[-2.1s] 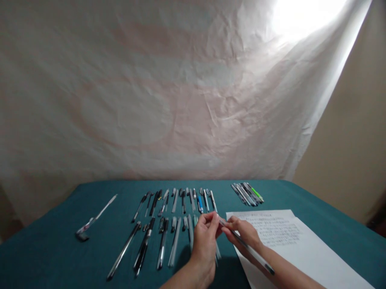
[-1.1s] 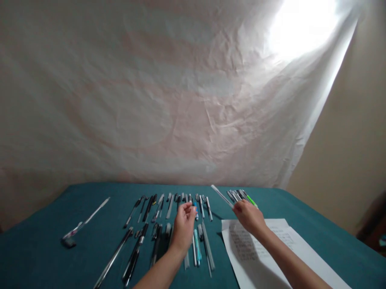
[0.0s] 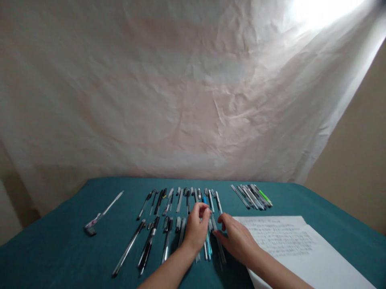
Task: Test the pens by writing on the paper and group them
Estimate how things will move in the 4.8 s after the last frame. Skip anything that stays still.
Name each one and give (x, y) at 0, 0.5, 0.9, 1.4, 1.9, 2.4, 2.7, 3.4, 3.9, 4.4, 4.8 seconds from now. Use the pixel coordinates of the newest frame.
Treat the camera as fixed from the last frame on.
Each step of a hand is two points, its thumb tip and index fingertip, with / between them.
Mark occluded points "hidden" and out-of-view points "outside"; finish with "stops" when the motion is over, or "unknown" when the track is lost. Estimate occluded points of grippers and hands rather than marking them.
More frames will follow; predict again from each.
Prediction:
translucent pen with black end: (220, 244) (227, 227) (230, 229) (231, 211) (237, 203) (202, 197) (202, 198) (216, 209) (212, 212) (208, 214) (206, 214)
thin black ink refill: (219, 255) hidden hidden hidden hidden (223, 203) (220, 206) hidden hidden hidden hidden
left hand: (210, 209)/(210, 208) (213, 210)/(213, 210) (216, 212)/(215, 211) (215, 210)/(213, 210) (220, 211)/(220, 209) (188, 195)/(190, 196) (189, 197)/(191, 197) (202, 207)/(207, 208) (203, 207)/(206, 209) stops
right hand: (218, 231)/(219, 225) (230, 237)/(223, 228) (233, 237)/(226, 233) (228, 219)/(222, 217) (221, 219)/(215, 216) (231, 208)/(227, 208) (231, 210)/(228, 212) (235, 204)/(228, 204) (217, 237)/(213, 236) (225, 229)/(221, 228) (227, 214)/(227, 214)

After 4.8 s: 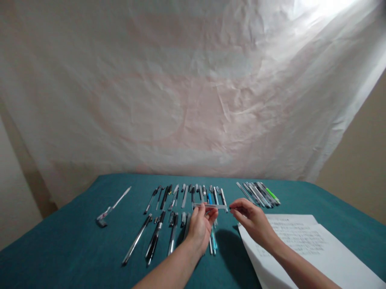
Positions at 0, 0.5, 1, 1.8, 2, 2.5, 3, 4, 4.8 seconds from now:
right hand: (232, 210)/(231, 210) (231, 211)/(230, 210) (231, 210)/(231, 207) (231, 210)/(229, 206) (231, 211)/(230, 211) (233, 211)/(235, 218) (233, 210)/(237, 226) (234, 209)/(234, 216) (233, 214)/(230, 210)

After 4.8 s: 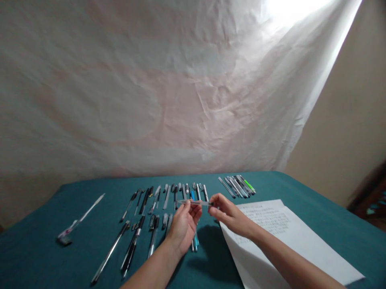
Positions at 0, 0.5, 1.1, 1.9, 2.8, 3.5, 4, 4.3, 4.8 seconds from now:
translucent pen with black end: (195, 202) (235, 195) (309, 223) (312, 223) (316, 224) (236, 228) (229, 225) (230, 233) (227, 239)
left hand: (191, 202)/(194, 202) (229, 231)/(234, 234) (248, 278)/(253, 268) (244, 275)/(253, 267) (244, 276)/(253, 268) (198, 216)/(203, 213) (202, 222)/(207, 214) (207, 213)/(204, 204) (200, 209)/(198, 205)
right hand: (211, 210)/(209, 207) (227, 195)/(221, 194) (290, 221)/(287, 221) (295, 224)/(299, 230) (297, 220)/(302, 230) (229, 222)/(219, 224) (223, 221)/(217, 220) (223, 233)/(217, 226) (224, 244)/(215, 235)

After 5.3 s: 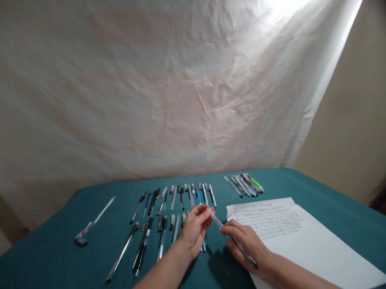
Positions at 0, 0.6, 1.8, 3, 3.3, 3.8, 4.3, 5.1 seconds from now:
translucent pen with black end: (232, 238) (230, 241) (209, 203) (221, 185) stops
white pen: (213, 196) (213, 196) (213, 196) (213, 196) (212, 194) (216, 192) (211, 199) (223, 206)
clear pen cap: (211, 214) (214, 215) (203, 191) hidden hidden hidden hidden hidden
left hand: (210, 210)/(207, 207) (213, 210)/(213, 209) (198, 201)/(193, 196) (203, 220)/(209, 215) (203, 220)/(209, 214) (206, 217)/(211, 213) (214, 215)/(213, 204) (221, 225)/(225, 215)
right hand: (230, 243)/(220, 234) (232, 240)/(218, 235) (227, 209)/(226, 212) (220, 190)/(224, 189) (214, 196)/(215, 190) (216, 195)/(216, 197) (207, 209)/(207, 208) (228, 176)/(230, 178)

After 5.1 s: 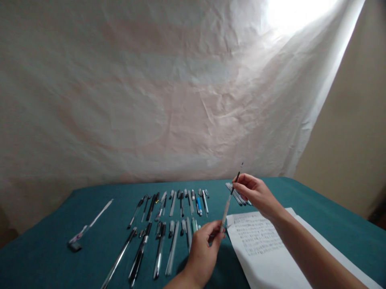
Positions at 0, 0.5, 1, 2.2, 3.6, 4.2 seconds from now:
white pen: (226, 214) (221, 217) (220, 216) (227, 221) stops
thin black ink refill: (238, 177) (225, 197) hidden hidden hidden hidden
left hand: (224, 234)/(228, 224) (224, 235)/(226, 230) (222, 236)/(224, 230) (228, 240)/(229, 236) stops
right hand: (233, 183)/(234, 185) (219, 186)/(219, 194) (208, 194)/(210, 196) (233, 199)/(229, 194) (228, 208)/(228, 207) (226, 206)/(223, 209)

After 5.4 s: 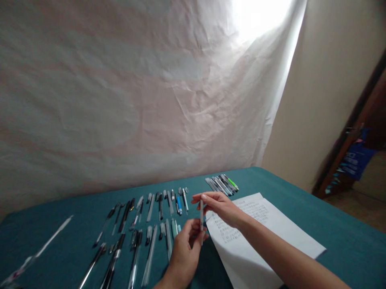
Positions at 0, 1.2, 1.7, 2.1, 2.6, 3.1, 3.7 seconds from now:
white pen: (201, 214) (199, 216) (203, 214) (272, 204) (289, 211) stops
left hand: (206, 231)/(206, 226) (201, 230)/(198, 222) (208, 233)/(204, 228) (229, 270)/(233, 260) (231, 272)/(240, 265) stops
right hand: (203, 197)/(194, 199) (200, 199)/(202, 206) (205, 214)/(197, 209) (258, 208)/(253, 210) (274, 212)/(278, 219) stops

